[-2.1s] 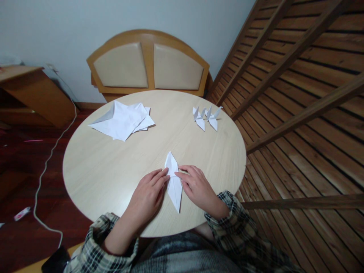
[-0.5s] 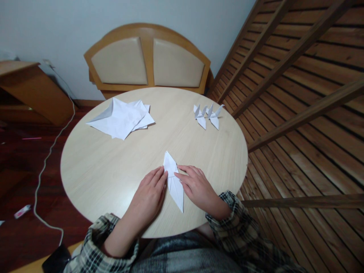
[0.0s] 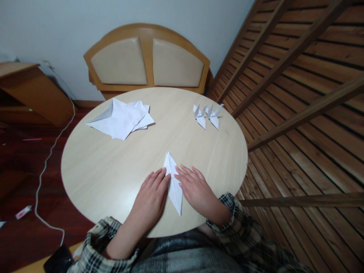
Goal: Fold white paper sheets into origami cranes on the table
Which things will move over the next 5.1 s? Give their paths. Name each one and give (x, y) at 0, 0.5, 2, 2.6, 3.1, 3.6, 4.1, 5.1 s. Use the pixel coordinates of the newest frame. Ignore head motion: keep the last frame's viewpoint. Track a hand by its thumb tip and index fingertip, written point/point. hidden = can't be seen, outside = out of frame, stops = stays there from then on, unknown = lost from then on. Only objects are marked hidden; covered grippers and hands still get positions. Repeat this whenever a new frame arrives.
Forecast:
right hand: (181, 184)/(172, 176) (175, 190)/(173, 178) (181, 184)/(178, 175) (175, 190)/(175, 176) (175, 193)/(173, 174) (174, 200)/(172, 172) (173, 204)/(168, 179) (186, 184)/(178, 180)

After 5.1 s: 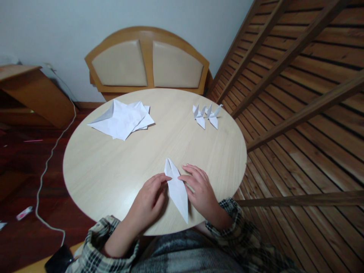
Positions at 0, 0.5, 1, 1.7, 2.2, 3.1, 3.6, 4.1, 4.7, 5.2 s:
partly folded white paper crane: (176, 186) (175, 177) (176, 174) (176, 173) (176, 173) (176, 173) (175, 175) stops
left hand: (161, 190)/(171, 180) (161, 188)/(172, 182) (164, 189)/(174, 180) (166, 191)/(177, 182) (166, 191)/(177, 180) (168, 190)/(174, 181) (171, 190)/(176, 178) (167, 186)/(172, 181) (170, 183)/(174, 168) (169, 185)/(172, 177)
right hand: (185, 183)/(177, 179) (183, 183)/(179, 183) (184, 180)/(180, 182) (184, 179)/(182, 177) (184, 179)/(178, 172) (183, 180)/(175, 173) (182, 183)/(175, 175) (178, 187)/(173, 180) (175, 183)/(170, 170) (179, 181)/(173, 176)

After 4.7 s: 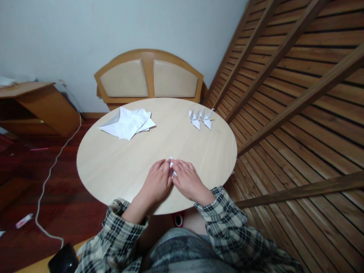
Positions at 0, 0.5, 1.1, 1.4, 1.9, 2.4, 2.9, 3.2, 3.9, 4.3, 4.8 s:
partly folded white paper crane: (172, 170) (173, 170) (171, 170) (171, 170) (171, 175) (172, 175) (172, 176) (174, 177) (173, 178) (170, 169) (169, 171)
left hand: (170, 174)/(173, 162) (169, 176)/(171, 170) (164, 174)/(167, 173) (164, 174)/(168, 173) (161, 174)/(168, 174) (169, 182)/(169, 176) (164, 176)/(168, 176) (166, 178)/(169, 179) (167, 182)/(171, 180) (166, 175)/(165, 179) (167, 175)/(166, 178)
right hand: (174, 175)/(169, 164) (178, 172)/(172, 169) (178, 172)/(173, 169) (178, 174)/(174, 171) (174, 181)/(172, 177) (173, 178)/(173, 176) (177, 174)/(173, 171) (178, 175)/(173, 169) (180, 177)/(175, 180) (176, 174)/(184, 160) (170, 178)/(176, 180)

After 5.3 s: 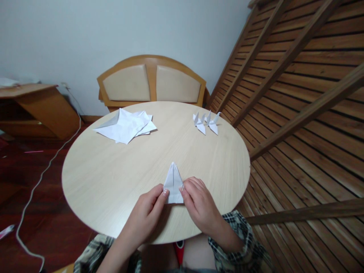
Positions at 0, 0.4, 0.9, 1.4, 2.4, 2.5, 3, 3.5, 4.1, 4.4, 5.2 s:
partly folded white paper crane: (173, 186) (175, 183) (179, 178) (181, 177) (180, 177) (180, 177) (180, 178) (180, 177) (178, 181) stops
left hand: (169, 191)/(165, 205) (168, 188)/(167, 189) (171, 198)/(178, 186) (177, 203)/(183, 188) (175, 203)/(182, 190) (175, 204)/(182, 190) (175, 202)/(182, 189) (175, 202)/(182, 190) (174, 204)/(181, 193) (175, 204)/(183, 193) (174, 201)/(181, 190)
right hand: (181, 188)/(183, 198) (182, 185)/(183, 196) (185, 178)/(186, 185) (185, 178)/(187, 181) (187, 184)/(183, 179) (187, 185)/(184, 179) (189, 185)/(184, 183) (190, 186)/(185, 186) (191, 187)/(185, 188) (191, 187)/(185, 189) (187, 189)/(181, 187)

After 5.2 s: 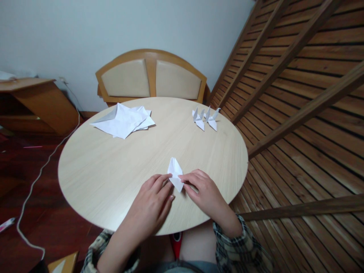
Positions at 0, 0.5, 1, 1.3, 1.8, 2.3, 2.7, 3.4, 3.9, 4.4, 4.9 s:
partly folded white paper crane: (175, 175) (177, 177) (177, 182) (177, 182) (177, 183) (177, 183) (176, 183) (175, 182) (174, 181) (175, 177) (178, 175)
left hand: (171, 195)/(178, 184) (169, 195)/(175, 188) (169, 194)/(175, 179) (170, 194)/(175, 180) (171, 198)/(180, 185) (171, 197)/(179, 186) (171, 197)/(178, 186) (170, 196)/(177, 185) (170, 196)/(177, 185) (171, 198)/(179, 182) (173, 205)/(180, 180)
right hand: (184, 184)/(178, 181) (186, 184)/(174, 183) (187, 187)/(177, 187) (189, 188)/(176, 187) (190, 187)/(176, 187) (190, 189)/(174, 185) (191, 190)/(176, 183) (191, 186)/(177, 181) (192, 184)/(180, 175) (186, 190)/(174, 170) (189, 189)/(180, 168)

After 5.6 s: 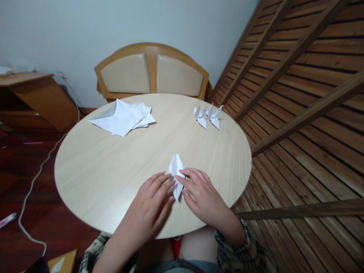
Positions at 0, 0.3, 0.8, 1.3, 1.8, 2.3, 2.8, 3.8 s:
right hand: (186, 189)/(175, 178) (189, 189)/(174, 177) (190, 185)/(178, 172) (189, 185)/(176, 173) (189, 183)/(176, 174) (189, 184)/(178, 176) (188, 186)/(175, 175) (192, 187)/(175, 183)

